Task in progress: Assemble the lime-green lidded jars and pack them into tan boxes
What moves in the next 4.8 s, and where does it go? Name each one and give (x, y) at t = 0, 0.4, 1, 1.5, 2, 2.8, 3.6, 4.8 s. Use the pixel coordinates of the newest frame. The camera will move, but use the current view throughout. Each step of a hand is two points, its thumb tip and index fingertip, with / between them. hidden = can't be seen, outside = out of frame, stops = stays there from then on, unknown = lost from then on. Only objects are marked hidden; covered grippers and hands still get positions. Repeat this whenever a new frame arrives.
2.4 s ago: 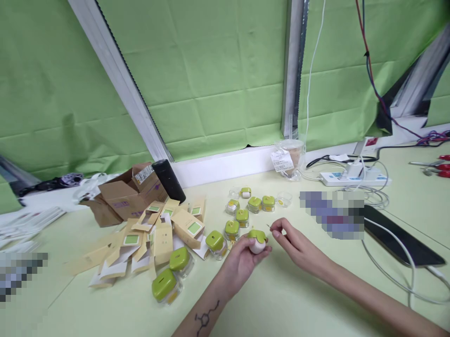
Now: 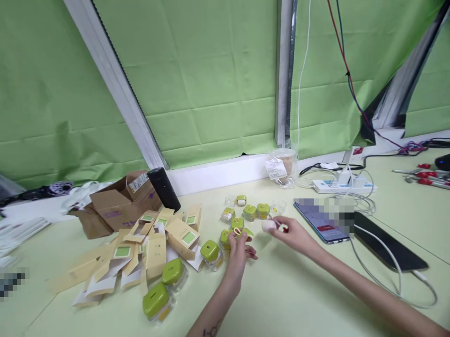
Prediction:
small red-handled screwdriver: (279, 226) (278, 231) (277, 240) (282, 247) (284, 244) (283, 241) hidden (282, 241)
lime-green jar lid: (245, 235) (246, 239) (255, 243) (265, 248) (269, 248) (259, 236) (273, 228) (274, 217)
lime-green jar lid: (263, 209) (263, 209) (263, 209) (263, 209) (263, 209) (263, 209) (262, 208) (263, 248)
clear plastic jar: (278, 208) (277, 210) hidden hidden hidden (272, 250) (274, 237) hidden
clear plastic jar: (263, 215) (263, 215) (263, 215) (263, 215) (263, 215) (263, 215) hidden (259, 272)
white rounded insert: (269, 226) (276, 205) hidden hidden hidden (272, 248) hidden hidden
left hand: (249, 233)/(243, 231) (242, 230)/(248, 234) (252, 238)/(251, 234) (274, 262)/(260, 244) (278, 263)/(261, 245) (266, 243)/(257, 225) (279, 239)/(275, 221) (268, 292)/(257, 260)
right hand: (269, 228)/(267, 225) (274, 207)/(275, 205) (264, 243)/(265, 248) (269, 254)/(284, 259) (269, 254)/(281, 255) (286, 245)/(285, 250) (264, 205)/(263, 200) (266, 241)/(269, 245)

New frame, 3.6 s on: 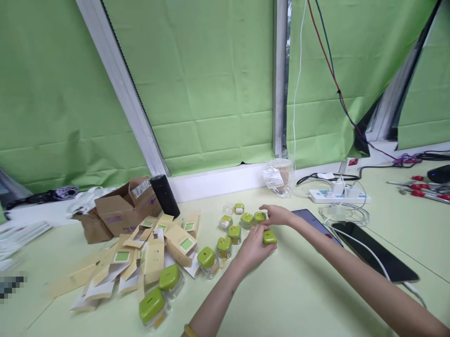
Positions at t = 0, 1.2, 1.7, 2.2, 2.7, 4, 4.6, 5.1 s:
small red-handled screwdriver: hidden (276, 249) (259, 255) (255, 266) hidden hidden (276, 252) (275, 258)
lime-green jar lid: (269, 237) (270, 225) stops
lime-green jar lid: (260, 216) (258, 255) (242, 255) (239, 257) (239, 261) (250, 238) (232, 237) (256, 255)
clear plastic jar: (270, 245) hidden (270, 233) stops
white rounded insert: hidden hidden (241, 266) (242, 267) (246, 270) (280, 288) (268, 260) (253, 283)
left hand: (275, 247)/(272, 229) (262, 300)/(253, 268) (237, 250)/(247, 255) (239, 252)/(245, 261) (251, 266)/(244, 269) (259, 240)/(254, 238) (228, 231)/(235, 232) (255, 261)/(249, 243)
right hand: (262, 213)/(261, 209) (261, 248)/(264, 253) (258, 256)/(260, 261) (258, 268)/(258, 276) (266, 276)/(244, 253) (262, 239)/(254, 231) (269, 273)/(265, 263) (259, 257)/(260, 265)

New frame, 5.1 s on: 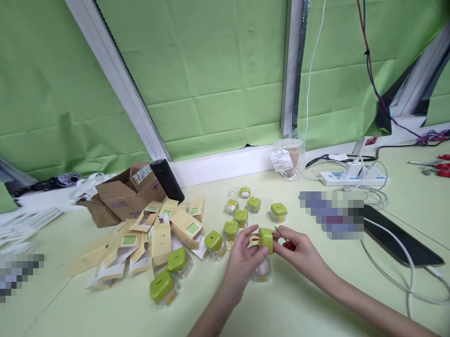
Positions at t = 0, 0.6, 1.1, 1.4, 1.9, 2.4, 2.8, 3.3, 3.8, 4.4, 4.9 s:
small red-handled screwdriver: (286, 242) (291, 245) (290, 245) (293, 245) (290, 245) (291, 243) (285, 246) (273, 254) (271, 257) (269, 237) (268, 223)
lime-green jar lid: (265, 240) (273, 246) (270, 246) (271, 247) (276, 257) (263, 243) (269, 247) (252, 248) (260, 261) (292, 219) (292, 219)
lime-green jar lid: (254, 202) (254, 202) (254, 202) (254, 202) (254, 202) (254, 202) (254, 202) (254, 202) (254, 202) (254, 202) (261, 237)
clear plastic jar: (262, 271) (262, 271) (262, 271) (262, 271) (262, 271) (262, 271) (261, 271) (260, 271) (260, 274) (289, 230) (289, 230)
clear plastic jar: (254, 209) (254, 209) (254, 209) (254, 209) (254, 209) (254, 209) (254, 209) (254, 209) (254, 209) (254, 209) (262, 247)
left hand: (265, 247)/(257, 228) (279, 262)/(268, 239) (276, 262)/(262, 245) (280, 264)/(264, 244) (276, 273)/(272, 245) (274, 260)/(264, 229) (276, 263)/(267, 229) (254, 262)/(257, 235) (264, 285)/(258, 246) (271, 273)/(266, 264) (268, 267)/(252, 235)
right hand: (268, 242)/(270, 249) (269, 253)/(282, 254) (267, 253)/(274, 258) (268, 253)/(276, 255) (277, 260)/(277, 261) (274, 243)/(272, 246) (271, 253)/(279, 260) (273, 263)/(268, 260) (269, 282)/(256, 243) (275, 203)/(272, 196) (266, 227)/(267, 230)

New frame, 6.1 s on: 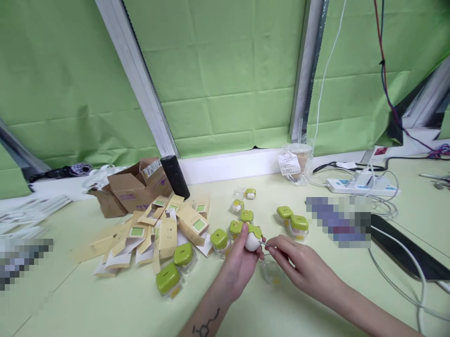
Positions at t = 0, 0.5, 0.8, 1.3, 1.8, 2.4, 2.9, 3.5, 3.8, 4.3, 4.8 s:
small red-handled screwdriver: (267, 245) hidden hidden hidden hidden hidden hidden (285, 239) (283, 248) (293, 239) (297, 237)
lime-green jar lid: (255, 233) (254, 241) (255, 238) (262, 224) (265, 220) (264, 223) (267, 226) (261, 228) (255, 230) (277, 230) (284, 234)
white rounded insert: (252, 242) (261, 250) (263, 248) hidden hidden (272, 231) (275, 234) (271, 241) (279, 258) (277, 267) (277, 267)
left hand: (246, 224)/(256, 231) (264, 241)/(263, 241) (268, 244)/(264, 242) (275, 232)/(267, 232) (278, 227)/(269, 212) (271, 222)/(270, 219) (273, 226)/(264, 213) (261, 226)/(256, 216) (255, 224)/(253, 226) (277, 237)/(266, 225) (287, 247)/(277, 229)
right hand: (272, 251)/(265, 255) (280, 253)/(260, 232) (285, 255)/(263, 228) (285, 240)/(267, 219) (285, 234)/(270, 215) (286, 238)/(267, 215) (282, 232)/(268, 215) (270, 245)/(273, 239) (285, 266)/(278, 252) (274, 237)/(284, 248) (281, 242)/(298, 246)

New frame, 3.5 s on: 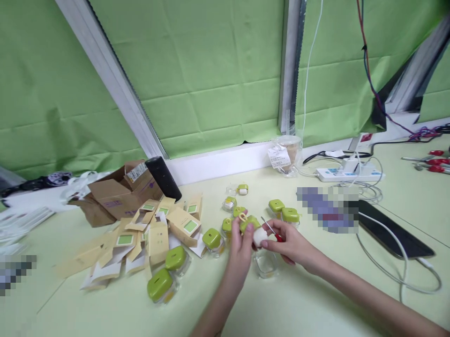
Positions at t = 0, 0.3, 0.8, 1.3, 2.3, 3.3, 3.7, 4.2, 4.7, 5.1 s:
small red-handled screwdriver: (275, 234) (274, 243) (282, 234) (286, 231) (284, 234) (281, 231) (262, 216) (243, 202) (283, 239) (270, 240)
lime-green jar lid: (250, 226) (243, 229) (265, 227) (272, 231) (270, 234) (267, 256) (261, 227) (262, 215) stops
lime-green jar lid: (239, 212) (239, 212) (239, 212) (239, 212) (239, 212) (239, 212) (239, 212) (238, 211) (263, 250) (250, 232)
clear plastic jar: (266, 265) (266, 265) (266, 265) (266, 265) (266, 265) (267, 267) (261, 237) (262, 224) stops
clear plastic jar: (240, 221) (240, 221) (240, 221) (240, 221) (240, 221) (240, 221) (240, 221) (237, 219) (259, 264) (259, 266)
white rounded insert: (260, 238) (269, 254) (268, 264) (268, 264) hidden hidden hidden hidden hidden hidden
left hand: (250, 224)/(246, 214) (244, 223)/(242, 224) (265, 234)/(256, 222) (276, 243)/(266, 225) (274, 246)/(265, 221) (274, 281)/(266, 240) (252, 288)/(247, 263) (249, 252)/(245, 239) (269, 287)/(260, 248) (248, 227)/(252, 227)
right hand: (261, 242)/(264, 235) (276, 261)/(269, 248) (264, 233)/(274, 243) (271, 238)/(288, 240) (270, 237)/(273, 242) (282, 256)/(273, 236) (267, 245)/(263, 226) (239, 207)/(240, 209) (268, 242)/(266, 245) (271, 218)/(269, 227)

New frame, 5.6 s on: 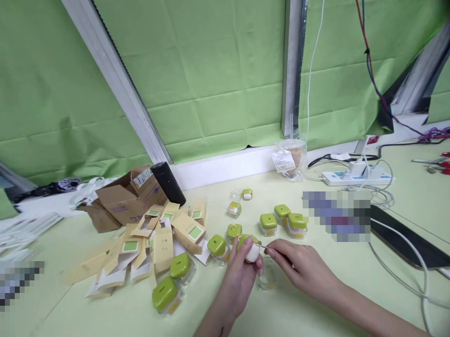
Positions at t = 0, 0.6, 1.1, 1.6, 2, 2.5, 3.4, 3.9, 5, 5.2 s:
small red-handled screwdriver: (264, 248) hidden hidden hidden hidden (287, 243) (282, 257) (291, 248) (278, 251) (272, 270)
lime-green jar lid: (247, 243) (250, 250) (254, 244) (259, 235) (254, 238) (255, 239) (246, 233) (274, 247) (239, 236) (243, 239)
white rounded insert: (252, 252) (260, 260) (261, 255) (263, 247) (261, 249) (264, 247) (270, 267) hidden (267, 274) (267, 274)
left hand: (250, 239)/(250, 243) (258, 244)/(257, 249) (264, 246)/(258, 252) (268, 241)/(262, 242) (266, 246)/(254, 233) (274, 248)/(260, 229) (243, 230)/(243, 229) (281, 261)/(268, 242) (247, 241)/(235, 225) (248, 244)/(241, 227)
right hand: (273, 251)/(269, 259) (283, 261)/(256, 236) (277, 254)/(255, 235) (280, 248)/(260, 229) (274, 248)/(258, 230) (276, 246)/(263, 230) (270, 270)/(270, 262) (276, 252)/(291, 263) (280, 254)/(280, 258) (281, 262)/(278, 266)

